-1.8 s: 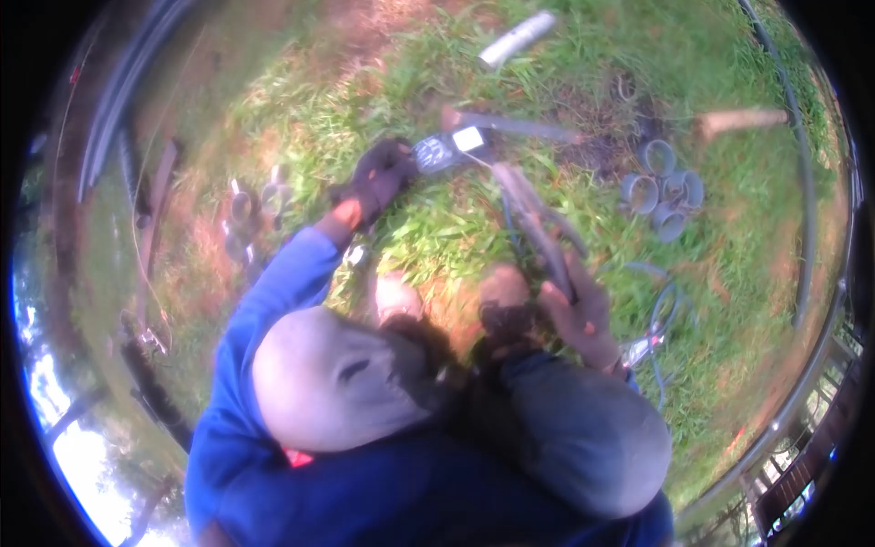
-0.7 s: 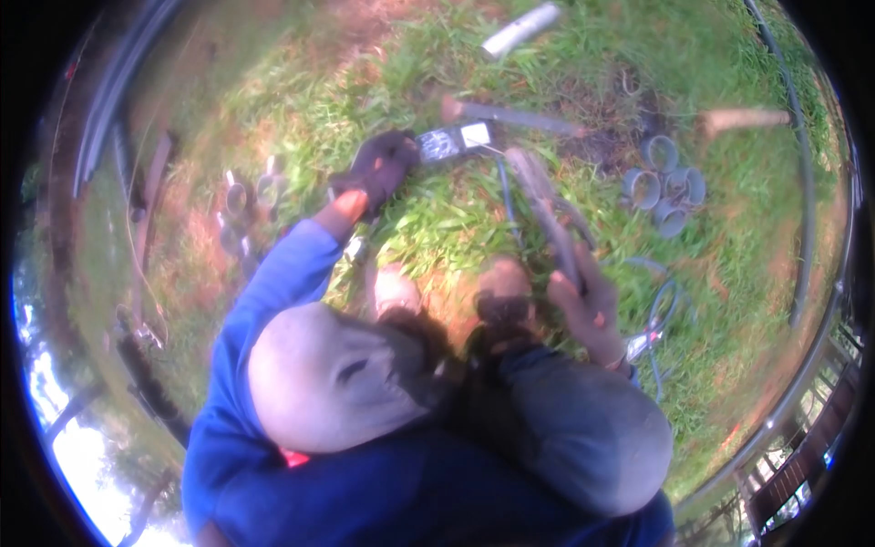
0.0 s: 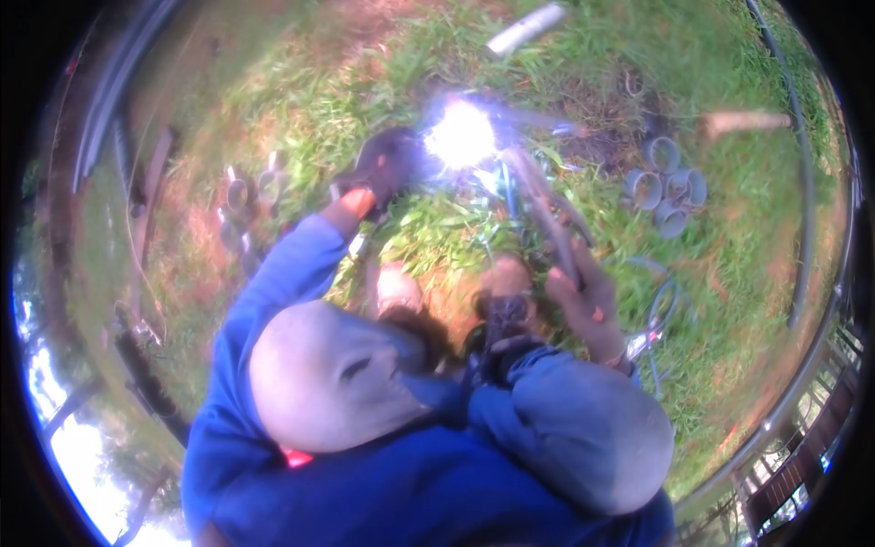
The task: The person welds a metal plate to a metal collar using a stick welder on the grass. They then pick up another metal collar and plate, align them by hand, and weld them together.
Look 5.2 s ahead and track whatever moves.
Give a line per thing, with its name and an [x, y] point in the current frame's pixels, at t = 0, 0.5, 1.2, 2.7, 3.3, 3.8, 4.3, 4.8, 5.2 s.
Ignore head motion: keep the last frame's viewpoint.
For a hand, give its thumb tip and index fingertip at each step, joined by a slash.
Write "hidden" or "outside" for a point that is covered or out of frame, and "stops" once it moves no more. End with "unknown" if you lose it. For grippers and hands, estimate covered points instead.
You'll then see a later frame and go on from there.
welding electrode holder: [545, 209] [548, 215] [543, 213] [545, 205] [531, 193] stops
right hand: [553, 277]/[565, 241] [555, 283]/[567, 241] [553, 281]/[560, 239] [551, 275]/[563, 234] [541, 257]/[554, 215] stops

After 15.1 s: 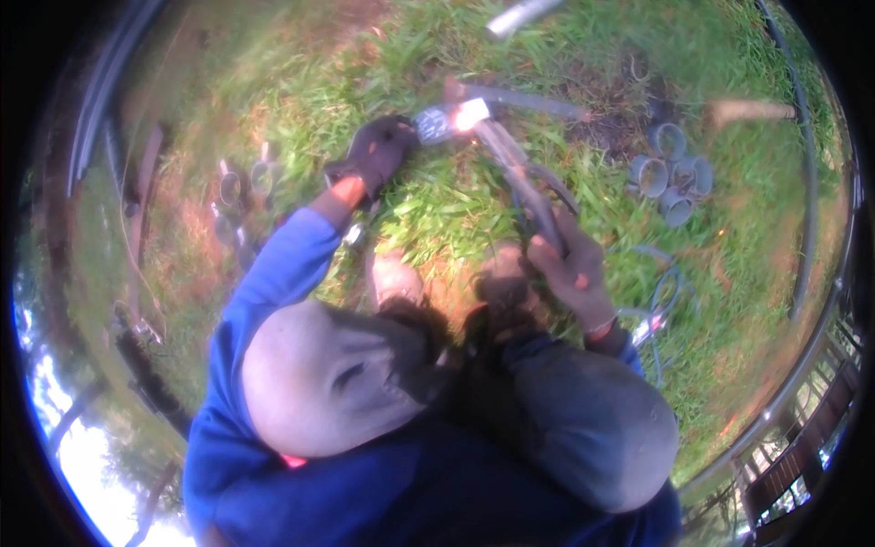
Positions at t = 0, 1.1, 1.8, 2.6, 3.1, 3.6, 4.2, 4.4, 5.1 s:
metal collar with square plate: [448, 120] [449, 121] [448, 121] [436, 113] [452, 142] [450, 125] stops
welding electrode holder: [522, 176] [523, 176] [522, 176] [554, 172] [544, 173] [529, 169] [521, 168] stops
left hand: [406, 133]/[412, 130] [406, 134]/[412, 130] [406, 134]/[412, 132] [404, 136]/[398, 125] [413, 158]/[412, 137] [417, 148]/[413, 121] [415, 149]/[418, 132] [413, 155]/[415, 141] [423, 161]/[420, 137]
right hand: [535, 244]/[544, 207] [537, 242]/[549, 202] [533, 244]/[544, 204] [555, 238]/[569, 210] [548, 241]/[563, 211] [539, 236]/[551, 197] [528, 230]/[542, 193] [528, 230]/[539, 195] [529, 229]/[546, 189]

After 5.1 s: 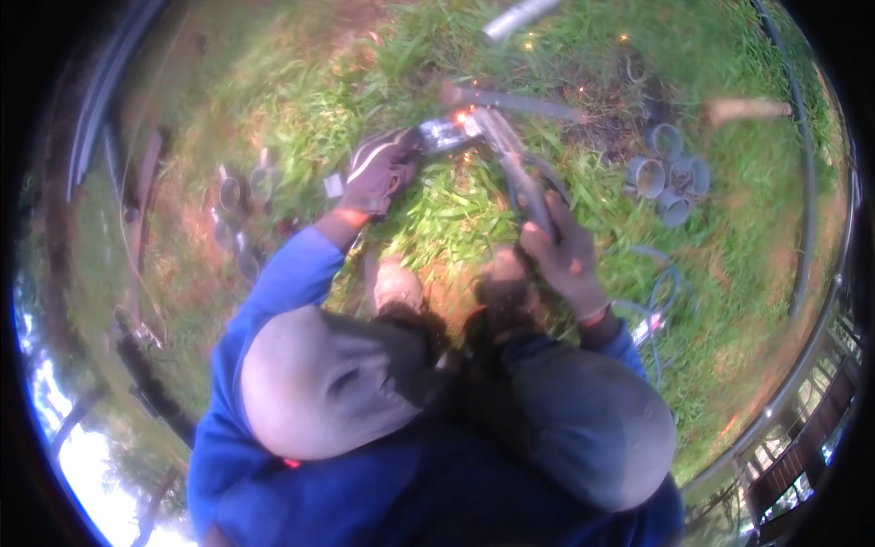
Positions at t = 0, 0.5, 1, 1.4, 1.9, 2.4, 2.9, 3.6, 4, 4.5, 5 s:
left hand: [422, 165]/[418, 141] [417, 166]/[420, 147] [422, 178]/[416, 143] [419, 176]/[415, 144] [416, 195]/[415, 141] [422, 164]/[418, 143] [421, 177]/[414, 145] [411, 177]/[412, 141] [424, 177]/[424, 149] [413, 187]/[417, 147] [409, 184]/[419, 143]
right hand: [527, 232]/[545, 192] [525, 232]/[536, 193] [524, 239]/[532, 202] stops

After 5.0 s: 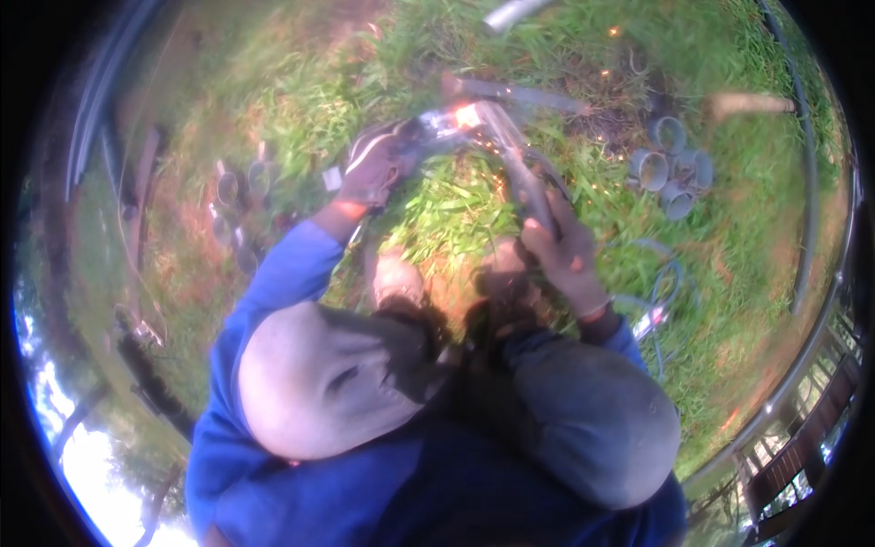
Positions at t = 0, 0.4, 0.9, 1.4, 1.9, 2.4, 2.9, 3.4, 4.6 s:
left hand: [409, 175]/[419, 134] [415, 150]/[422, 137] [413, 145]/[417, 135] [412, 189]/[406, 132] [411, 187]/[406, 131] [411, 187]/[408, 135] [423, 175]/[407, 130] [411, 174]/[405, 134] [417, 166]/[421, 141]

